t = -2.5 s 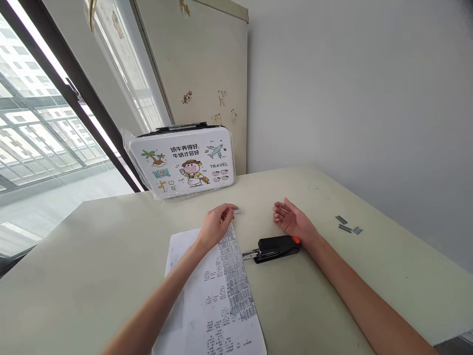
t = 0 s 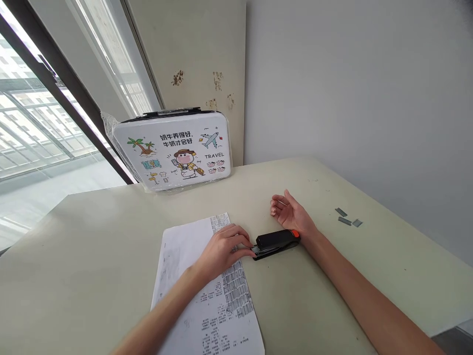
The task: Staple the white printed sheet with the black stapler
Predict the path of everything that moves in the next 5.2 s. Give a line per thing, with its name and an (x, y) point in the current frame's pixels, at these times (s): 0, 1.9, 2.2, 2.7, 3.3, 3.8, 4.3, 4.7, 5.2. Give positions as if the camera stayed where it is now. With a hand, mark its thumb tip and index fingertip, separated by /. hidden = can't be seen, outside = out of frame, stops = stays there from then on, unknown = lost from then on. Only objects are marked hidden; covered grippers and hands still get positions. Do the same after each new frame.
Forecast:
black stapler with orange button: (276, 243) (266, 255) (263, 264) (266, 261) (261, 264) stops
white printed sheet: (205, 286) (185, 306) (195, 284) (216, 263) (223, 254) stops
left hand: (258, 254)/(252, 252) outside/(218, 336) (198, 342)/(235, 303) (225, 313)/(259, 283) (239, 305)/(263, 274) (245, 305)/(263, 274) (244, 304)/(262, 275) (244, 304)/(262, 273) (248, 307)/(262, 274)
right hand: (284, 190)/(275, 199) (248, 233)/(242, 235) (248, 240)/(239, 236) (248, 241)/(239, 235) (237, 246)/(233, 235) (238, 248)/(237, 234) stops

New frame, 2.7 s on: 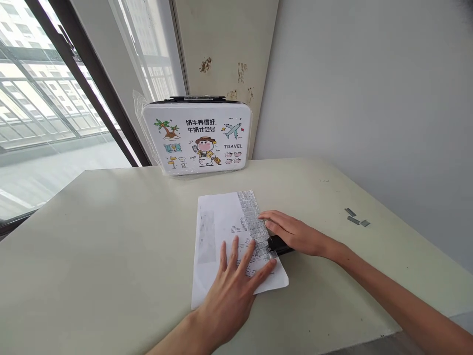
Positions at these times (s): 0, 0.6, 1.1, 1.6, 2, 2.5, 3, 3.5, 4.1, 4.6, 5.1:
black stapler with orange button: (281, 245) (276, 246) (273, 248) (273, 247) (273, 248) (273, 249) (300, 237) (277, 245) (288, 224) (302, 215) (307, 210)
white printed sheet: (233, 242) (238, 235) (238, 234) (237, 235) (237, 236) (237, 236) (236, 233) (234, 236) (231, 239) (264, 224) (323, 203)
left hand: (241, 286)/(276, 261) (253, 280)/(278, 255) (258, 281)/(278, 255) (257, 280)/(277, 255) (257, 280)/(277, 254) (260, 283)/(277, 255) (261, 283)/(278, 256) (258, 282)/(276, 262) (206, 279)/(215, 246) (243, 265)/(248, 235) (312, 240)/(306, 214)
right hand: (267, 224)/(256, 219) (257, 227)/(250, 219) (256, 229)/(252, 219) (258, 227)/(253, 218) (257, 228)/(252, 220) (257, 229)/(252, 220) (258, 232)/(248, 218) (266, 225)/(254, 215) (291, 228)/(290, 221) (304, 219)/(306, 214) (308, 214)/(314, 208)

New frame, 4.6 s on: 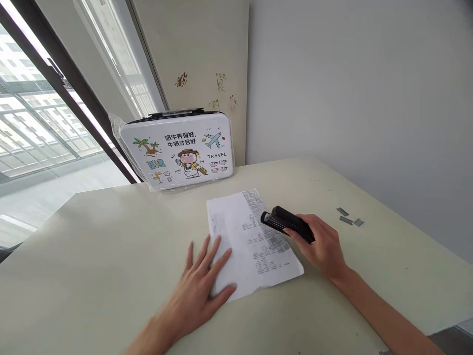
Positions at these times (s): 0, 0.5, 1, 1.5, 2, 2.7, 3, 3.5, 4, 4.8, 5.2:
black stapler with orange button: (287, 224) (291, 219) (280, 221) (226, 231) (227, 232) (221, 234) (213, 240) (214, 239) (221, 232) (224, 232) (211, 212)
white printed sheet: (249, 238) (309, 209) (304, 220) stops
left hand: (229, 284)/(233, 250) (302, 250)/(295, 221) (240, 254)/(246, 235) (191, 232)/(196, 231) (179, 227)/(183, 226) (175, 225)/(186, 222) (182, 229)/(195, 223) (179, 228)/(188, 224) (191, 237)/(193, 220) (189, 238)/(193, 237) (188, 236)/(194, 241)
right hand: (289, 229)/(292, 223) (293, 223)/(298, 216) (279, 225)/(282, 219) (222, 234)/(224, 227) (241, 218)/(235, 221) (226, 240)/(219, 229) (226, 245)/(206, 244) (226, 246)/(209, 247) (233, 237)/(217, 231) (229, 235)/(222, 227) (212, 214)/(212, 207)

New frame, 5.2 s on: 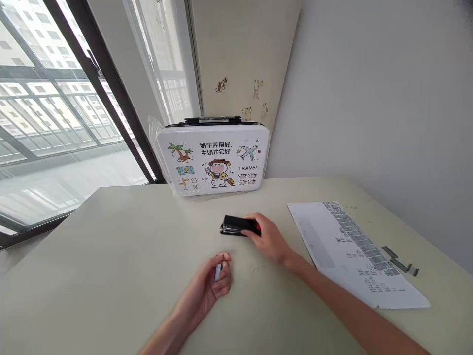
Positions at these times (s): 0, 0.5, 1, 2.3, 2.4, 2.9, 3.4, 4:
black stapler with orange button: (240, 226) (237, 217) stops
single silver staple strip: (218, 271) (218, 273) (253, 266) hidden hidden hidden hidden hidden
left hand: (225, 257)/(229, 263) (213, 249)/(231, 253) (219, 248)/(238, 256) (229, 249)/(237, 254) (229, 249)/(237, 254) stops
right hand: (245, 230)/(245, 223) (225, 278)/(221, 257) (256, 274)/(252, 261) (335, 248)/(333, 226) (332, 250)/(331, 227) (333, 249)/(330, 230) (342, 246)/(337, 229) (342, 244)/(339, 229)

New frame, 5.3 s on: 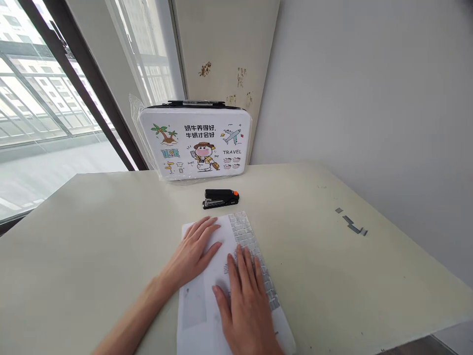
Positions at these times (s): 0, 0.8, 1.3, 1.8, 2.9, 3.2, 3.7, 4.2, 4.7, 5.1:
bunch of spare staple strips: (352, 224) (352, 224) (321, 206) (257, 199) (243, 203) (244, 208) stops
right hand: (216, 292)/(231, 255) (345, 250)/(362, 231) (313, 203)/(313, 198) (254, 195)/(248, 195) (248, 190)/(242, 189) (249, 189)/(244, 190) (252, 183)/(240, 188) (254, 185)/(242, 186) (254, 204)/(247, 196) (263, 211)/(257, 204)

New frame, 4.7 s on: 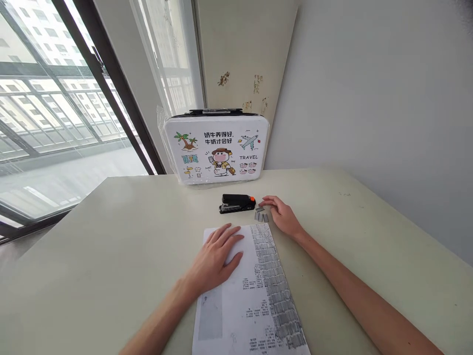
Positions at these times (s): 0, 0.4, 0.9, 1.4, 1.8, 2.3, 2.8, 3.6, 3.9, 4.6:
black stapler with orange button: (237, 203) (237, 203) (237, 203) (237, 203) (237, 203) (237, 203) (238, 200) (313, 252) (335, 265) (334, 267)
left hand: (240, 253)/(247, 240) (240, 253)/(246, 240) (239, 253)/(246, 239) (236, 243)/(240, 227) (216, 224)/(216, 219) (230, 208)/(222, 193) (236, 199)/(230, 194) (313, 254)/(300, 243) (340, 269)/(324, 256) (301, 284)/(297, 250)
right hand: (271, 208)/(264, 200) (281, 216)/(275, 209) (284, 227)/(274, 214) (316, 223)/(310, 217) (315, 222)/(308, 219) (315, 223)/(308, 220) (314, 223)/(307, 219) (317, 223)/(309, 219) (325, 219)/(317, 217) (323, 221)/(315, 219)

